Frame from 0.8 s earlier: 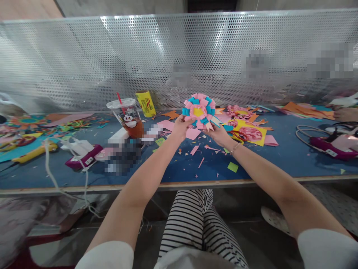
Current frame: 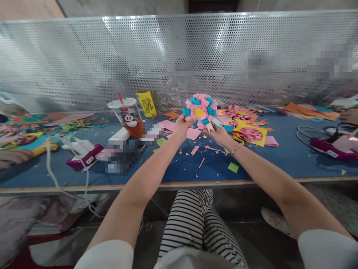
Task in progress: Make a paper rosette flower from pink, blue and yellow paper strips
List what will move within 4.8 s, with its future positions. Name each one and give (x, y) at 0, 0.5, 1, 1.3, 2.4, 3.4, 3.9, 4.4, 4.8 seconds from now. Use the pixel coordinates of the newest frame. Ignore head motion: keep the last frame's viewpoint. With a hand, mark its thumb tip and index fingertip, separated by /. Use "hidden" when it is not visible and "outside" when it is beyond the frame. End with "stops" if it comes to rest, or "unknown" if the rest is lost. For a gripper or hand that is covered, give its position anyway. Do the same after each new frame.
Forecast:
pink and blue paper rosette: (200, 111) (197, 109) (205, 127) (207, 135) (209, 136) (206, 134) (200, 143) stops
small pink paper strip: hidden hidden hidden hidden hidden hidden (229, 116) (201, 121) (200, 127)
left hand: (198, 119)/(192, 116) (196, 118)/(189, 113) (202, 125)/(195, 115) (206, 132)/(202, 119) (206, 132)/(205, 122) (205, 129)/(199, 120) (199, 132)/(194, 123) (205, 125)/(204, 127) (202, 128)/(198, 131)
right hand: (204, 131)/(204, 123) (205, 128)/(205, 124) (224, 116)/(223, 116) (218, 121)/(218, 115) (214, 120)/(210, 119) (214, 119)/(212, 120) (226, 115)/(232, 113) (203, 121)/(205, 126) (277, 115)/(283, 111)

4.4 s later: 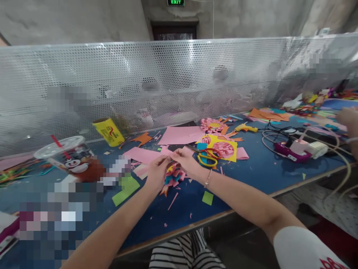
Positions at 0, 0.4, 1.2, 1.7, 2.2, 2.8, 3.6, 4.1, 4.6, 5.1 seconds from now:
yellow hot glue gun: (244, 128) (244, 128) (208, 121) (191, 143) (191, 142) (212, 133) (226, 140) stops
small pink paper strip: (167, 153) (168, 160) (169, 160) (174, 164) (174, 164) (170, 156) (182, 153) (178, 152) (180, 153) (182, 153)
left hand: (172, 158)/(172, 159) (171, 161)/(166, 165) (169, 163)/(168, 166) (173, 166)/(172, 167) (174, 166)/(173, 169) (170, 158)/(169, 160) (176, 172)/(166, 164) (177, 179)/(171, 157) (179, 175)/(176, 155) (174, 160)/(167, 154)
right hand: (169, 155)/(174, 157) (245, 127)/(248, 123) (213, 128)/(216, 120) (197, 147)/(198, 138) (197, 145)/(198, 138) (217, 137)/(222, 133) (182, 151)/(183, 153) (179, 154)/(180, 157) unknown

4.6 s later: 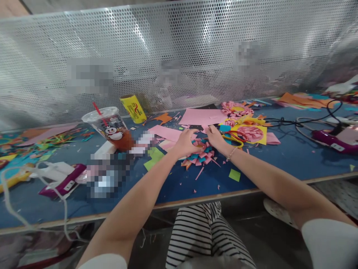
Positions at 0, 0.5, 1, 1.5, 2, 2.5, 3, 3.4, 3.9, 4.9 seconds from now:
pink and blue paper rosette: (201, 152) (202, 147) (201, 138) (196, 125) (198, 126) (201, 134) (204, 142) (203, 140) stops
left hand: (202, 150)/(199, 131) (198, 135)/(190, 130) (197, 139)/(192, 134) (189, 129)/(194, 130) (193, 132)/(198, 133) (195, 135)/(194, 136) (197, 141)/(195, 138) (196, 139)/(193, 137) stops

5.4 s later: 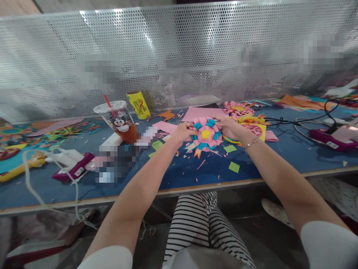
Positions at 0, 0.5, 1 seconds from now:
left hand: (204, 135)/(195, 131) (201, 133)/(194, 128) (189, 129)/(189, 127)
right hand: (215, 126)/(208, 119) (212, 122)/(209, 120) (206, 131)/(206, 126)

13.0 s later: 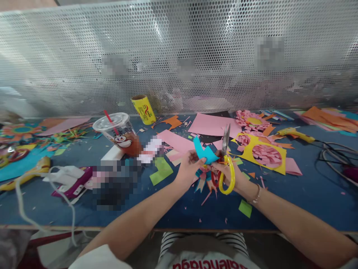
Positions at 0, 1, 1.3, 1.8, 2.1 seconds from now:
yellow and red handled scissors: (225, 164) (225, 161) (224, 164) (221, 170) (222, 171)
blue paper piece: (205, 152) (179, 141) (179, 141) (188, 144) (189, 145)
left hand: (205, 158)/(200, 156) (187, 147)/(186, 147) (187, 147)/(187, 146) (195, 152)/(194, 150) (195, 151)/(195, 151)
right hand: (212, 163)/(217, 156) (218, 164)/(215, 152) (216, 167)/(215, 156) (212, 170)/(211, 163) (212, 171)/(213, 167)

